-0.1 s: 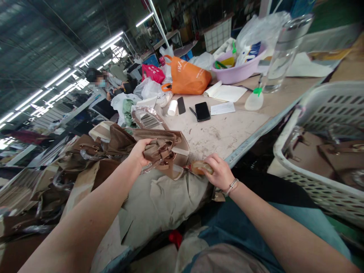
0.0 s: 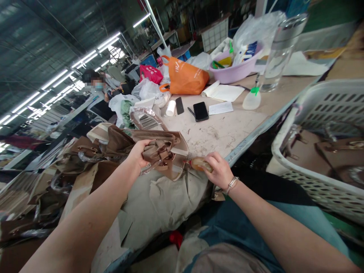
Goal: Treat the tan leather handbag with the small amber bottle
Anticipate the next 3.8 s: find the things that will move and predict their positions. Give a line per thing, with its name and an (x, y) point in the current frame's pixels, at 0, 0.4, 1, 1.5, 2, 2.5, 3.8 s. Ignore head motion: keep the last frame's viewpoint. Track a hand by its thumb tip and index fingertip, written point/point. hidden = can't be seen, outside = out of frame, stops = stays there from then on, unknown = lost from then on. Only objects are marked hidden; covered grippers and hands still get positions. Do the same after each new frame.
small amber bottle with red nozzle: (200, 165) (202, 159) (201, 164) (205, 159) stops
right hand: (203, 165)/(202, 162) (204, 160)/(205, 157) (203, 162)/(204, 159) (206, 159)/(207, 156) (207, 155)/(208, 153) (207, 156)/(205, 154) (206, 154)/(209, 153)

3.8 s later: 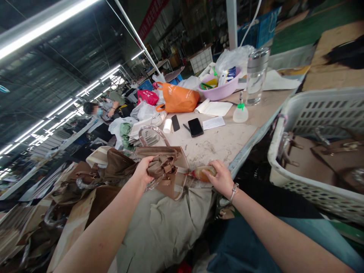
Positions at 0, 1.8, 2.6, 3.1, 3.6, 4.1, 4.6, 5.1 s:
small amber bottle with red nozzle: (204, 174) (205, 171) (207, 166) (207, 161) (208, 161) (208, 157) (208, 161) (208, 157)
right hand: (204, 170)/(207, 169) (207, 168)/(208, 166) (208, 163)/(211, 162) (210, 158)/(214, 157) (210, 159)/(213, 158) (210, 154)/(215, 154) (210, 158)/(213, 158) (212, 153)/(215, 153)

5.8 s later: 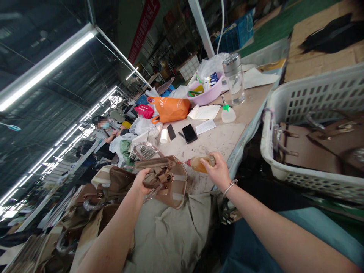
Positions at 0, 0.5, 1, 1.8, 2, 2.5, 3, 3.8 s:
small amber bottle with red nozzle: (202, 163) (200, 160) (201, 160) (199, 162) (199, 160) (208, 158) (200, 165) (201, 160)
right hand: (202, 159)/(207, 159) (203, 157)/(207, 155) (204, 155)/(208, 155) (201, 158)/(205, 157) (201, 157)/(205, 156) (209, 153)/(214, 154) (201, 160)/(206, 159) (202, 156)/(207, 155)

